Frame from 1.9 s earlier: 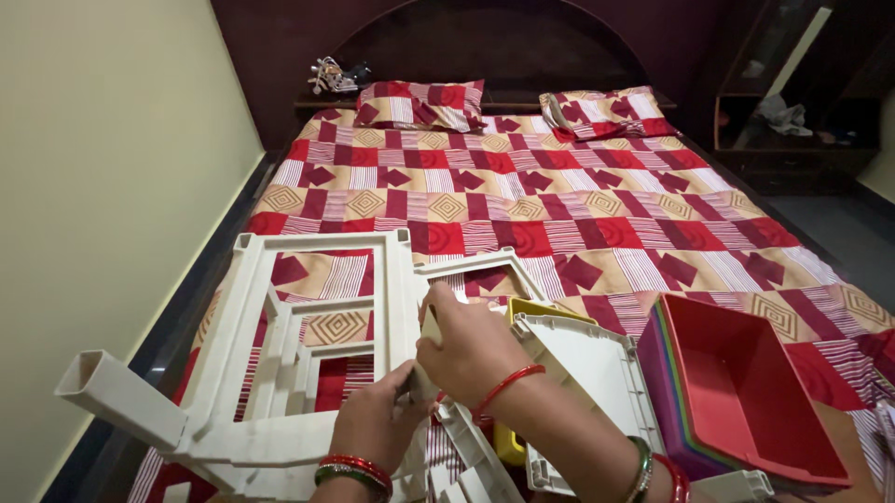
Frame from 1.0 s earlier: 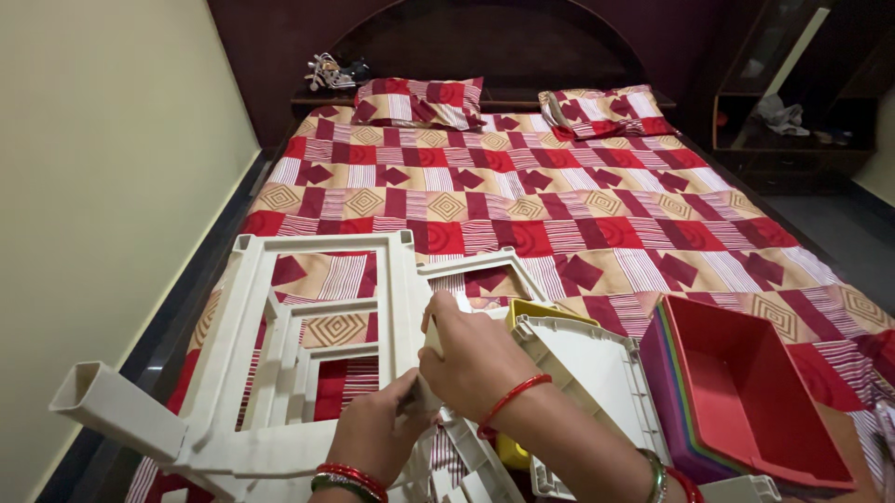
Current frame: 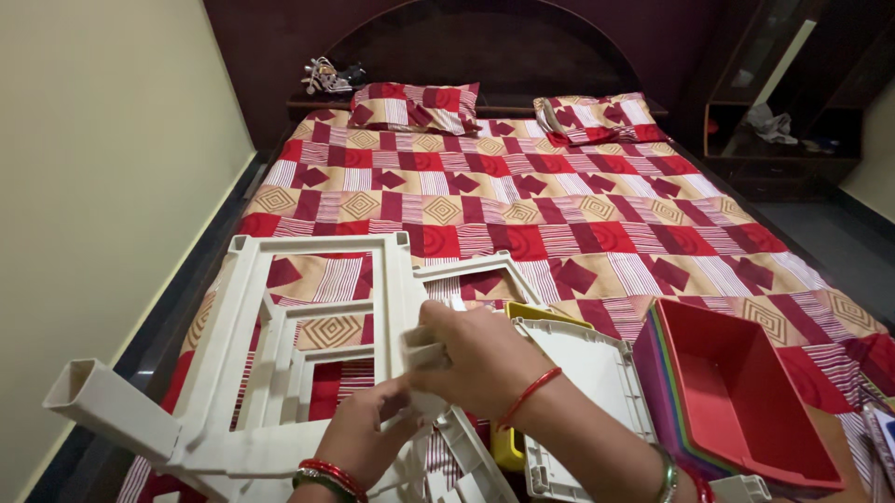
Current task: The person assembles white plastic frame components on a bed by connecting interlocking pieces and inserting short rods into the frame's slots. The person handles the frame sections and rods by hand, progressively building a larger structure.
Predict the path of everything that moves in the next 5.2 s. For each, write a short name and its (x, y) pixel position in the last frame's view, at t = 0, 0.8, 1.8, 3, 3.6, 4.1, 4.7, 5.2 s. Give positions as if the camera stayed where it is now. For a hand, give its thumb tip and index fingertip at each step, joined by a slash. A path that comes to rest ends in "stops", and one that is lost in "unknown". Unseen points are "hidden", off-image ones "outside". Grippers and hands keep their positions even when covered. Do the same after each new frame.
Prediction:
white hollow plastic rod: (425, 366) (429, 369) (428, 378) (429, 378) (433, 379) (432, 391) (419, 380) (417, 402)
left hand: (418, 418)/(421, 387) (438, 430)/(422, 383) (432, 440)/(418, 385) (433, 433)/(419, 379) (435, 431)/(425, 378) (438, 445)/(420, 386) stops
right hand: (406, 383)/(427, 345) (421, 348)/(445, 332) (423, 353)/(435, 320) (418, 365)/(437, 334) (448, 387)/(429, 355) (463, 371)/(428, 382) (403, 405)/(411, 366) (408, 354)/(422, 348)

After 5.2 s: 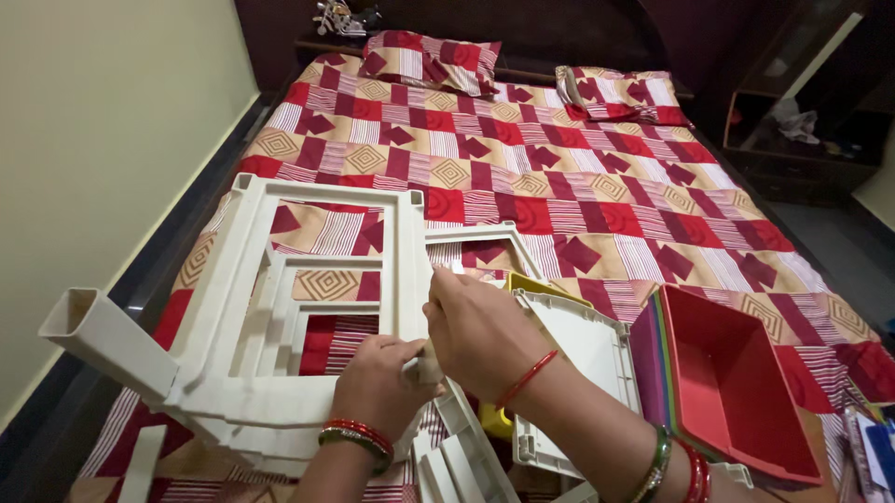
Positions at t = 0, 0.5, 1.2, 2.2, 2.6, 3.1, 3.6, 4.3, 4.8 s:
white hollow plastic rod: (431, 356) (444, 341) (446, 345) (409, 311) stops
white hollow plastic rod: (141, 464) (141, 464) (141, 464) (141, 464) (141, 464) (141, 464) (141, 464) (141, 464) (134, 434)
left hand: (444, 394)/(430, 342) (431, 383)/(415, 354) (431, 422)/(375, 344) (353, 392)/(343, 350) (208, 425)/(216, 376) (7, 430)/(5, 397) outside (111, 466)/(94, 454) (147, 463)/(123, 465)
right hand: (430, 306)/(444, 303) (419, 374)/(421, 314) (430, 391)/(422, 348) (375, 412)/(379, 388) (245, 430)/(211, 404) (49, 434)/(6, 408) outside (107, 464)/(101, 438) (122, 463)/(120, 439)

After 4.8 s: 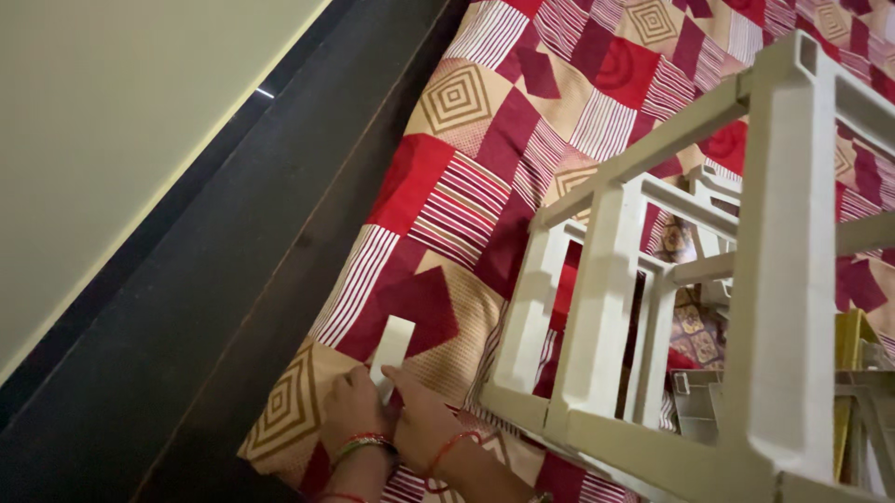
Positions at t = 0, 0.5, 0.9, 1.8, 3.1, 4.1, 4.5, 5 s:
white hollow plastic rod: (390, 356) (431, 402) hidden hidden hidden hidden hidden hidden
left hand: (396, 396)/(364, 381) (445, 434)/(405, 387) outside unknown
right hand: (394, 410)/(384, 367) (437, 446)/(442, 360) outside unknown

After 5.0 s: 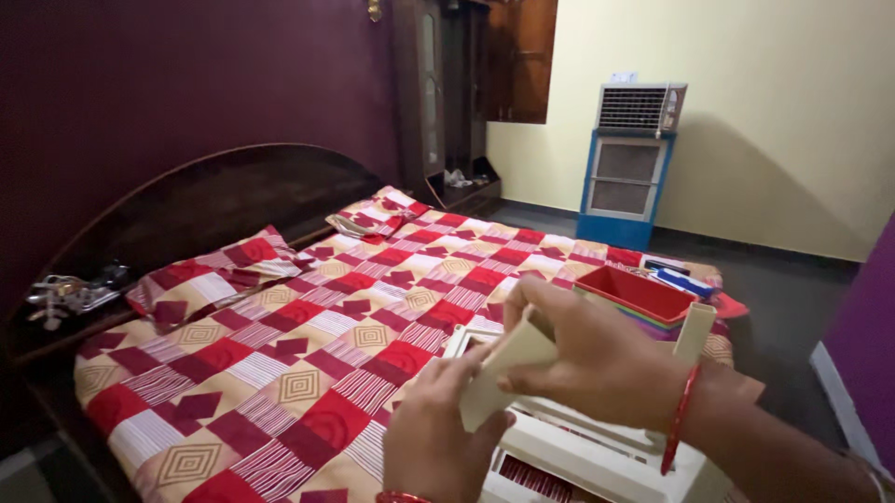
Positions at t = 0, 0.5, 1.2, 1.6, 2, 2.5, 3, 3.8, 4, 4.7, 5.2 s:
white hollow plastic rod: (505, 374) (492, 383) (486, 406) (483, 412) (480, 412) (480, 415) (499, 392) (499, 392) hidden hidden hidden
left hand: (509, 422)/(483, 339) (487, 444)/(479, 385) (500, 472)/(505, 430) (496, 475)/(498, 439) (490, 473)/(487, 440) (482, 462)/(485, 428) (497, 390)/(499, 352) outside outside outside outside
right hand: (500, 384)/(509, 328) (493, 378)/(492, 353) (485, 399)/(480, 383) (478, 402)/(476, 388) (477, 402)/(474, 387) (479, 407)/(468, 367) (507, 389)/(510, 347) outside outside unknown

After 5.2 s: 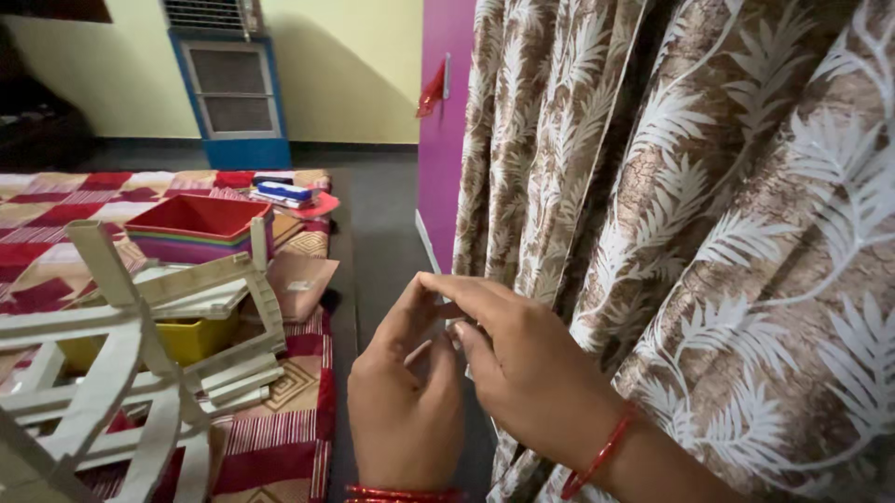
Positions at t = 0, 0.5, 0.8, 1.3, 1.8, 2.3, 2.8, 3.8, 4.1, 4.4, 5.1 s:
white hollow plastic rod: (259, 242) (259, 242) (259, 242) (259, 242) (259, 242) (259, 242) (259, 242) (268, 217) (270, 227) (291, 236) (269, 231)
left hand: (446, 336)/(424, 273) (406, 244)/(383, 210) (368, 198)/(350, 167) (338, 143)/(328, 118) (307, 118)/(293, 101) (267, 122)/(251, 110) (248, 134)/(232, 124) (270, 214)/(243, 212) (281, 231)/(261, 233) (286, 253)/(272, 258) (282, 268)/(273, 272)
right hand: (463, 331)/(429, 277) (422, 239)/(396, 200) (381, 192)/(361, 159) (354, 134)/(336, 115) (317, 112)/(299, 103) (273, 115)/(258, 108) (253, 130)/(238, 122) (267, 199)/(256, 196) (263, 207)/(261, 205) (276, 229)/(275, 229) (267, 209)/(270, 211)

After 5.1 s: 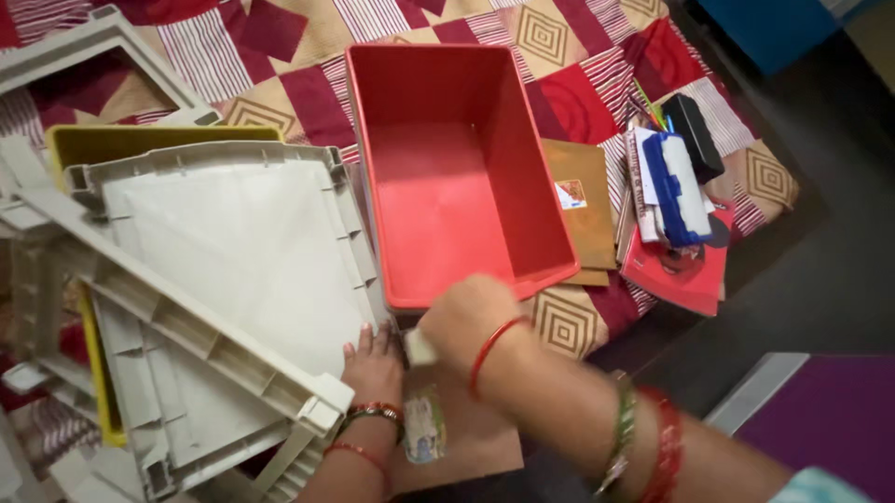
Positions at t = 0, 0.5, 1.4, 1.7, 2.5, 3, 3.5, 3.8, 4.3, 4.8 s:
white hollow plastic rod: (421, 345) (376, 274) hidden hidden hidden hidden outside outside outside outside
right hand: (457, 345)/(461, 346) (371, 341)/(430, 317) unknown

